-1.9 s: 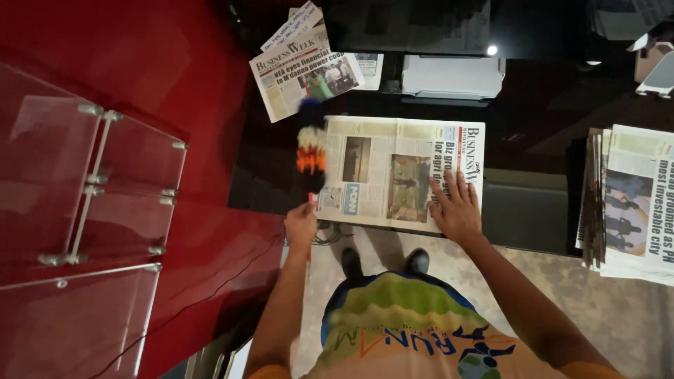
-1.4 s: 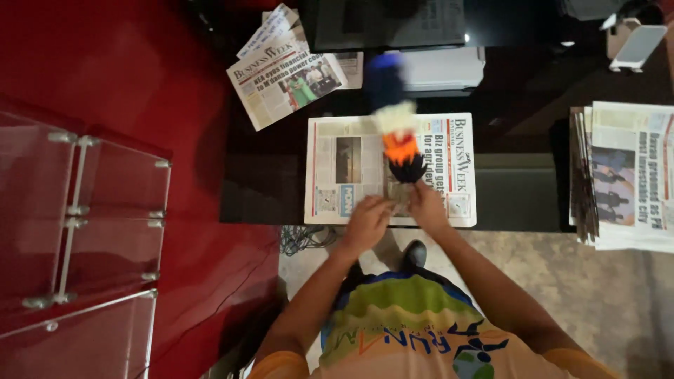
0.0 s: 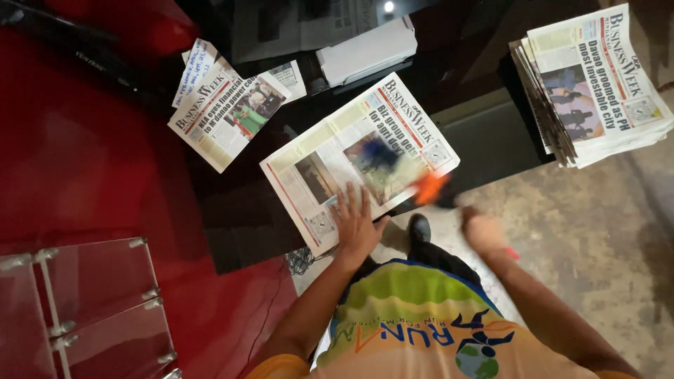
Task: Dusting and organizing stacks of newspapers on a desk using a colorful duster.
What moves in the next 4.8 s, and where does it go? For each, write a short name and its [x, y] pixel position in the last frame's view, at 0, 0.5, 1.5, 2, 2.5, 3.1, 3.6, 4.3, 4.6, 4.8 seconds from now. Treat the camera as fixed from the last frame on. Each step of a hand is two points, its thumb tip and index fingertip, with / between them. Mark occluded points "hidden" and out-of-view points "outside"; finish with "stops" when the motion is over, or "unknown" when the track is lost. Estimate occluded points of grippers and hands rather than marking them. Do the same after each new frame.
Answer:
colorful feather duster: [428, 187] [406, 154] [500, 80] stops
BusinessWeek newspaper with 'Biz group' headline: [360, 163] [360, 163] [378, 152] [401, 166] [411, 171] [380, 159] [372, 161] [369, 163] [366, 166] [363, 165]
left hand: [388, 217]/[363, 187] [389, 217]/[363, 186] [393, 198]/[390, 188] [395, 169]/[390, 165] [394, 163]/[387, 151] [269, 211]/[263, 210] [273, 212]/[265, 206] [381, 177]/[352, 152] [388, 176]/[359, 148] [381, 161]/[350, 137]
right hand: [468, 220]/[467, 213] [447, 180]/[444, 169] [435, 175]/[429, 196] [440, 159]/[431, 146] [412, 169]/[412, 149] [473, 120]/[469, 96] [463, 119]/[456, 98] [460, 122]/[453, 104] [456, 124]/[446, 109] [449, 130]/[440, 115]

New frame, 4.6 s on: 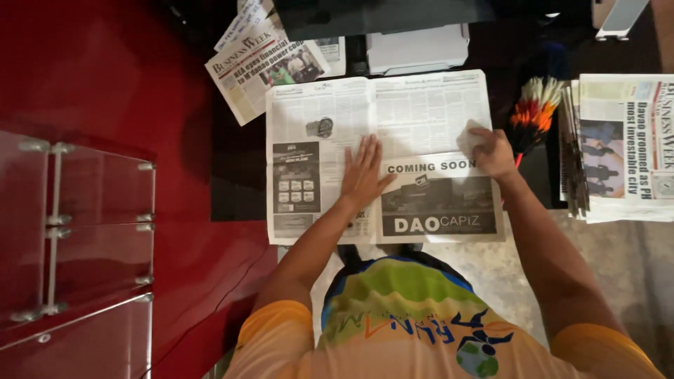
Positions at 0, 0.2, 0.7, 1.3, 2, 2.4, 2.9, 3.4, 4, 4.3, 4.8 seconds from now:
colorful feather duster: [532, 117] [532, 117] [532, 117] [532, 117] [532, 117] [532, 117] [532, 117] [535, 126] [419, 122] [346, 126] [278, 151]
left hand: [397, 177]/[379, 141] [395, 161]/[374, 128] [397, 157]/[372, 123] [389, 118]/[365, 87] [393, 135]/[372, 105] [404, 216]/[382, 181] [377, 235]/[388, 210] [376, 239]/[382, 222] [400, 199]/[401, 175] [347, 182]/[344, 169] [294, 189]/[293, 188]
right hand: [479, 149]/[475, 132] [471, 152]/[467, 135] [430, 165]/[443, 136] [430, 163]/[443, 134] [429, 163]/[443, 135] [431, 156]/[445, 128] [433, 151]/[447, 123] [532, 166]/[535, 169] [413, 194]/[415, 183] [401, 181]/[402, 163] [414, 165]/[416, 139]

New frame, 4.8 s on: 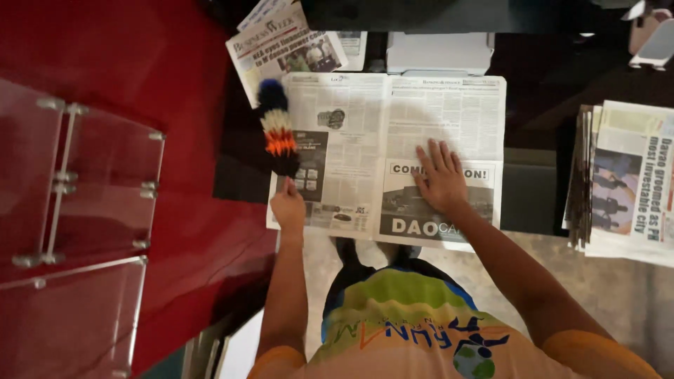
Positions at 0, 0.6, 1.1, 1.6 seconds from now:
colorful feather duster: [279, 141] [261, 155] [302, 151] [345, 197]
left hand: [291, 181]/[291, 179] [281, 195]/[281, 198] [313, 197]/[310, 213] [329, 242]/[329, 252]

